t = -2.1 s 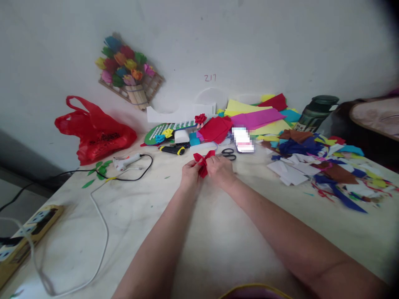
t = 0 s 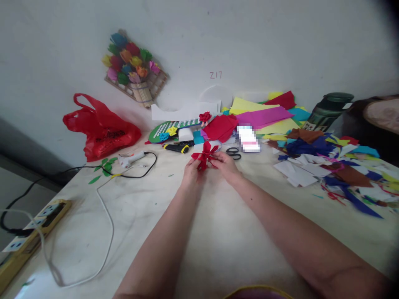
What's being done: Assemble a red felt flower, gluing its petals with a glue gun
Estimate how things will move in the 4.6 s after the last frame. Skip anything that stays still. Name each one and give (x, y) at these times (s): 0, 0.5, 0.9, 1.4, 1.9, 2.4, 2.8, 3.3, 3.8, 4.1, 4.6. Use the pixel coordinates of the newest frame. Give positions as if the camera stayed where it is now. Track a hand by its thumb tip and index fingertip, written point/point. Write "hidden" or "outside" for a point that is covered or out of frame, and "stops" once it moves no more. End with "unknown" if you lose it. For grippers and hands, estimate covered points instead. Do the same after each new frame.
red felt flower: (205, 156) (205, 160) (206, 163) (206, 164) (206, 165) (205, 164) (206, 163) (208, 163) (209, 159) (207, 162) (210, 164)
left hand: (203, 155)/(201, 157) (200, 153)/(204, 156) (203, 159)/(203, 162) (205, 163)/(204, 162) (201, 162)/(201, 161) (204, 163)/(203, 163) (206, 160)/(205, 162) (208, 160)/(208, 163) (209, 158)/(209, 162) (207, 158)/(206, 163) (210, 161)/(208, 168)
right hand: (210, 160)/(211, 156) (214, 162)/(211, 161) (214, 163)/(209, 161) (213, 162)/(209, 160) (214, 161)/(211, 160) (214, 161)/(210, 157) (208, 158)/(214, 169) (210, 163)/(214, 169) (209, 161)/(213, 169) (215, 150)/(215, 160) (215, 154)/(214, 152)

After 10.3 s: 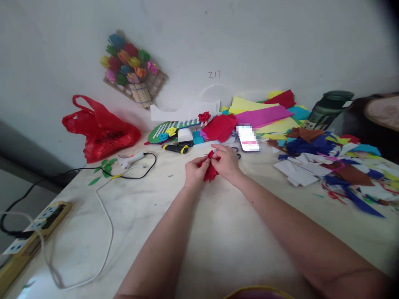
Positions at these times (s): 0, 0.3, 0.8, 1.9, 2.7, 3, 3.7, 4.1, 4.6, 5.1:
red felt flower: (211, 167) (211, 168) (210, 167) (208, 165) (208, 164) (207, 165) (206, 166) (206, 167) (205, 167) (204, 162)
left hand: (212, 159)/(210, 158) (211, 159)/(210, 159) (208, 160)/(208, 160) (207, 158)/(207, 161) (207, 159)/(208, 161) (206, 159)/(207, 163) (207, 158)/(204, 167) (206, 158)/(204, 167) (207, 158)/(205, 166) (201, 156)/(201, 160)
right hand: (213, 158)/(212, 163) (213, 158)/(213, 163) (212, 158)/(213, 162) (210, 159)/(210, 160) (210, 160)/(208, 161) (209, 161)/(207, 164) (209, 161)/(206, 164) (207, 163)/(205, 169) (207, 162)/(204, 167) (213, 157)/(206, 148)

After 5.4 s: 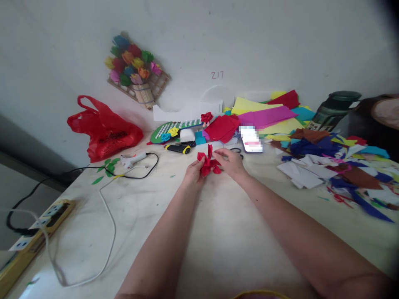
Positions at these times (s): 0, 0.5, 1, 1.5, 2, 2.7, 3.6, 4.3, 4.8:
left hand: (206, 157)/(207, 159) (216, 162)/(214, 162) (215, 162)/(215, 163) (215, 162)/(214, 164) (213, 163)/(212, 164) (206, 161)/(205, 161) (208, 162)/(207, 163) stops
right hand: (214, 153)/(214, 154) (216, 156)/(215, 158) (216, 157)/(215, 159) (216, 159)/(212, 154) (214, 159)/(214, 159) (214, 161)/(214, 161) (214, 165)/(209, 163) (212, 163)/(209, 169) (211, 163)/(207, 166)

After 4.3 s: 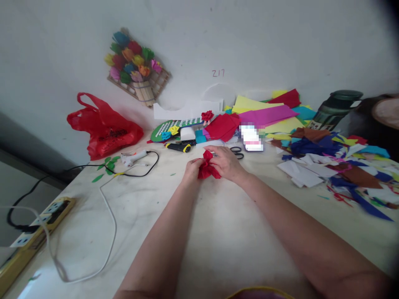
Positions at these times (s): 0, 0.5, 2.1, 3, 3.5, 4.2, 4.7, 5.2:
left hand: (208, 160)/(206, 162) (210, 158)/(208, 163) (203, 155)/(203, 154) (209, 157)/(209, 157) stops
right hand: (212, 162)/(209, 167) (211, 161)/(208, 164) (218, 153)/(217, 143) (216, 156)/(213, 149) (218, 155)/(212, 153) (217, 154)/(216, 155) stops

